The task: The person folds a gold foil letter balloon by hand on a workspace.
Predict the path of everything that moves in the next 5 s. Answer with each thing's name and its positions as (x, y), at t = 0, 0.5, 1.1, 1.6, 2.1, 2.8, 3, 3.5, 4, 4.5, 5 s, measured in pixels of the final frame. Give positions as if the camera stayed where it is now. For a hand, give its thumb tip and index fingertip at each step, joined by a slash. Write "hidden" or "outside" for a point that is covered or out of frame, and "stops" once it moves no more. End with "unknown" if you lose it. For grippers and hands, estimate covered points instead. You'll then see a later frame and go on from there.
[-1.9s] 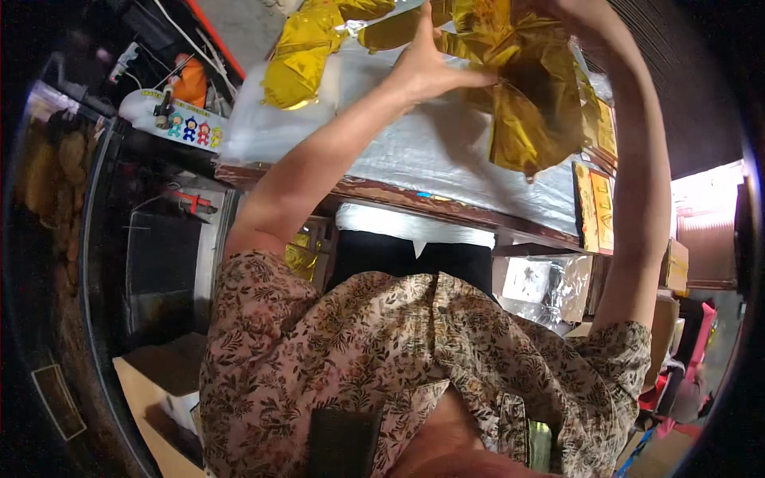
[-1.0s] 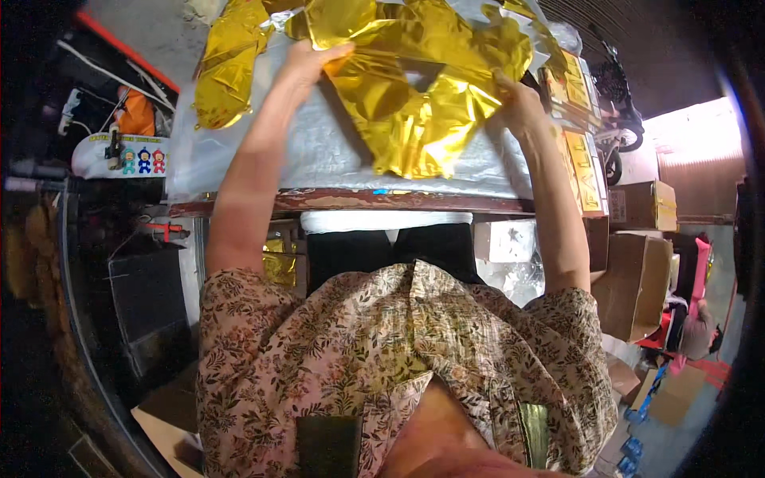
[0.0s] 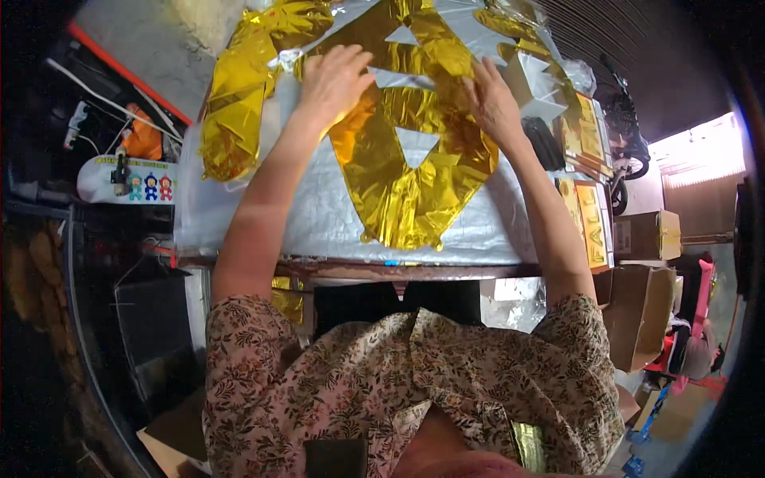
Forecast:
gold foil letter A balloon: (409, 119) (411, 120) (391, 128) stops
gold foil letter L balloon: (243, 96) (243, 96) (243, 96) (243, 96) (249, 107) (260, 102) (257, 102) (259, 122) (258, 116) (256, 103) (257, 100)
left hand: (371, 80)/(367, 53) (430, 62)/(428, 46) (408, 88)/(397, 55) (374, 147)/(353, 107) (240, 143)/(236, 132) (234, 124)/(236, 121) (236, 122)/(236, 120) (232, 110)/(227, 103) (223, 145)/(230, 110) (239, 146)/(238, 143) (234, 120)/(232, 114)
right hand: (463, 86)/(471, 68) (489, 119)/(487, 95) (451, 140)/(453, 108) (458, 140)/(455, 110) (408, 144)/(397, 112) (279, 127)/(256, 118) (281, 128)/(262, 118) (261, 119)/(267, 122) (268, 97)/(267, 112) (269, 94)/(268, 111) (253, 141)/(258, 122)

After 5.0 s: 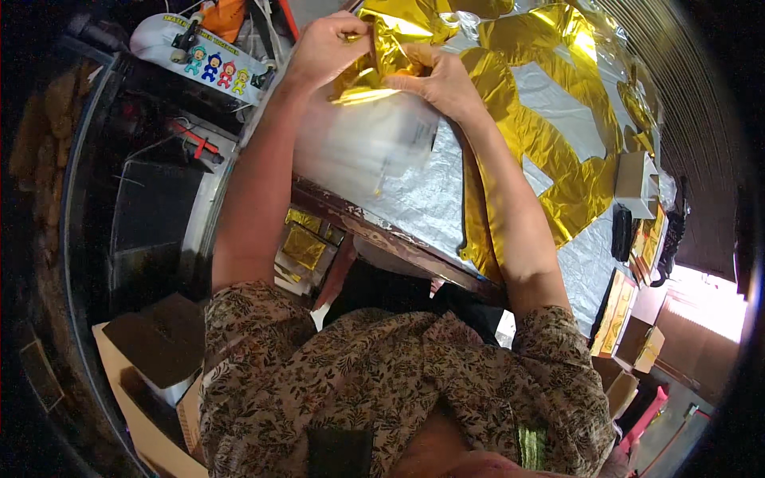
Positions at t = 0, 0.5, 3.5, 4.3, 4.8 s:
gold foil letter L balloon: (394, 36) (408, 37) hidden (512, 157) (511, 161)
left hand: (369, 42)/(368, 35) (393, 38)/(391, 30) (552, 49)/(550, 27) (505, 93)/(510, 69) (526, 96)/(514, 70)
right hand: (384, 77)/(393, 59) (385, 74)/(398, 52) (721, 198)/(714, 158) (519, 239)/(518, 226) (505, 262)/(500, 247)

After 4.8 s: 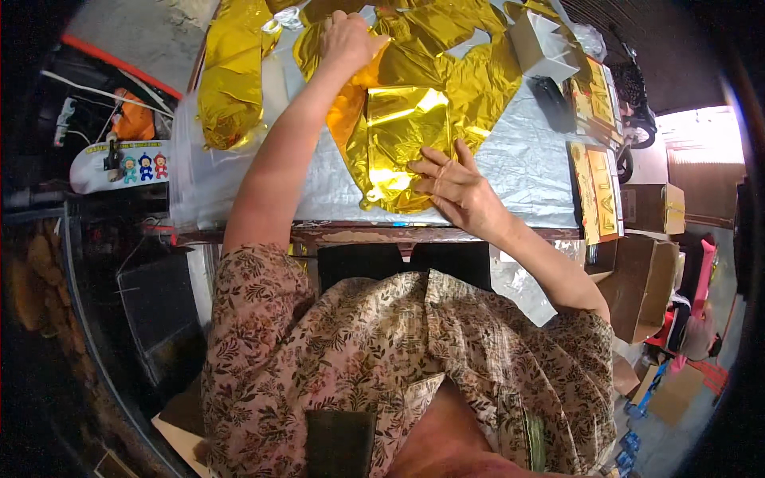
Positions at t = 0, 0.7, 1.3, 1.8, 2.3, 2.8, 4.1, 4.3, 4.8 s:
gold foil letter L balloon: (412, 102) (410, 80) (403, 78) (391, 67) (397, 81) (387, 118) (392, 96) stops
left hand: (384, 39)/(361, 24) (394, 34)/(394, 8) (410, 10)/(403, 5) outside (363, 0)/outside (368, 68)/(370, 56) (412, 153)/(413, 98) (405, 150)/(412, 100) (413, 160)/(418, 106)
right hand: (435, 198)/(418, 187) (427, 174)/(408, 163) (420, 185)/(405, 177) (414, 187)/(398, 178) (419, 180)/(402, 171) (434, 125)/(418, 102) (461, 124)/(460, 92) (460, 124)/(456, 92) (448, 161)/(434, 135)

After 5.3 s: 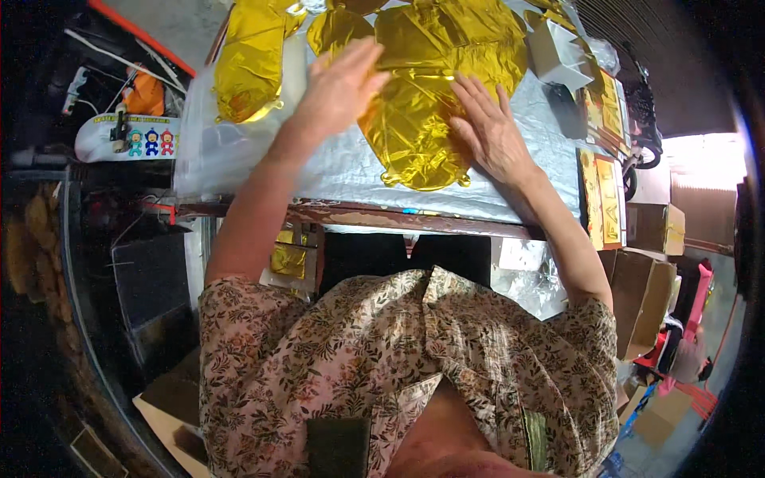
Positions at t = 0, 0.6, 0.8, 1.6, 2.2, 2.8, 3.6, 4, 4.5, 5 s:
left hand: (385, 78)/(376, 47) (374, 93)/(358, 57) (375, 92)/(360, 56) (374, 91)/(355, 55) (402, 125)/(397, 81) (403, 124)/(398, 83) (402, 130)/(403, 89) stops
right hand: (454, 122)/(454, 83) (453, 110)/(455, 77) (454, 108)/(456, 76) (448, 103)/(449, 71) (448, 101)/(455, 68) (450, 96)/(456, 67) (447, 105)/(455, 73) (448, 107)/(456, 74) (437, 86)/(444, 57) (435, 80)/(442, 54)

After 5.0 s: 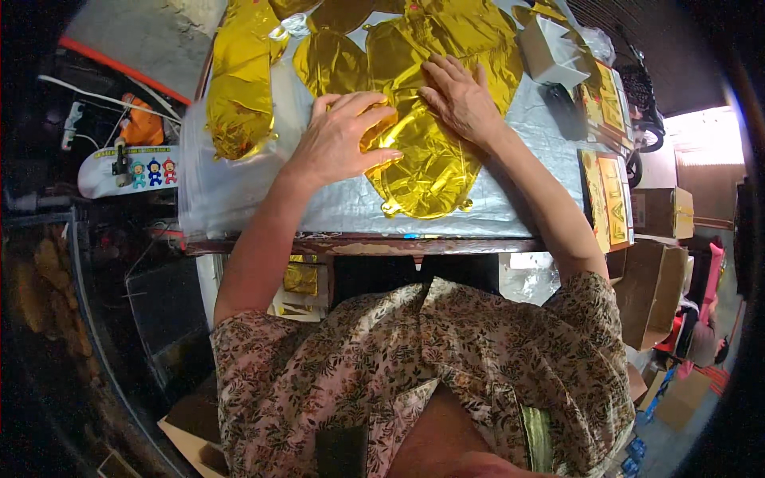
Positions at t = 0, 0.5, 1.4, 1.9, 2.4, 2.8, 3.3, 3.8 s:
gold foil letter L balloon: (555, 18) (555, 18) (555, 18) (555, 18) (555, 18) (555, 18) (619, 56) (626, 52)
right hand: (425, 91)/(430, 63) (430, 80)/(433, 58) (425, 78)/(431, 50) (485, 106)/(482, 65) (631, 143)/(629, 130) (629, 146)/(625, 133) (595, 61)/(590, 52) (611, 57)/(605, 47)

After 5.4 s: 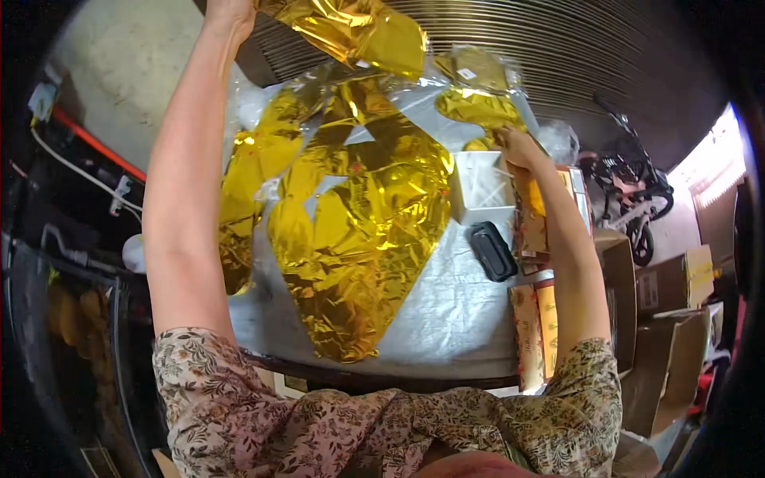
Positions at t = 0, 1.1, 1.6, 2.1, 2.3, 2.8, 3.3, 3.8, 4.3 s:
gold foil letter L balloon: (353, 30) (277, 263) (285, 401) (327, 285) (312, 261) (417, 217) (334, 271) (332, 278) (323, 287)
left hand: outside (241, 231)/(256, 186) (265, 289)/(308, 209) (265, 161)/(269, 154) (278, 141)/(278, 129) (261, 100)/(255, 91) (314, 210)/(321, 196) (304, 253)/(303, 241) (316, 259)/(317, 245)
right hand: (491, 148)/(494, 132) (326, 138)/(328, 140) (324, 319)/(327, 309) (445, 217)/(455, 167) (380, 213)/(402, 137) (538, 125)/(542, 100) (376, 350)/(359, 346) (359, 334)/(354, 335) (340, 340)/(336, 340)

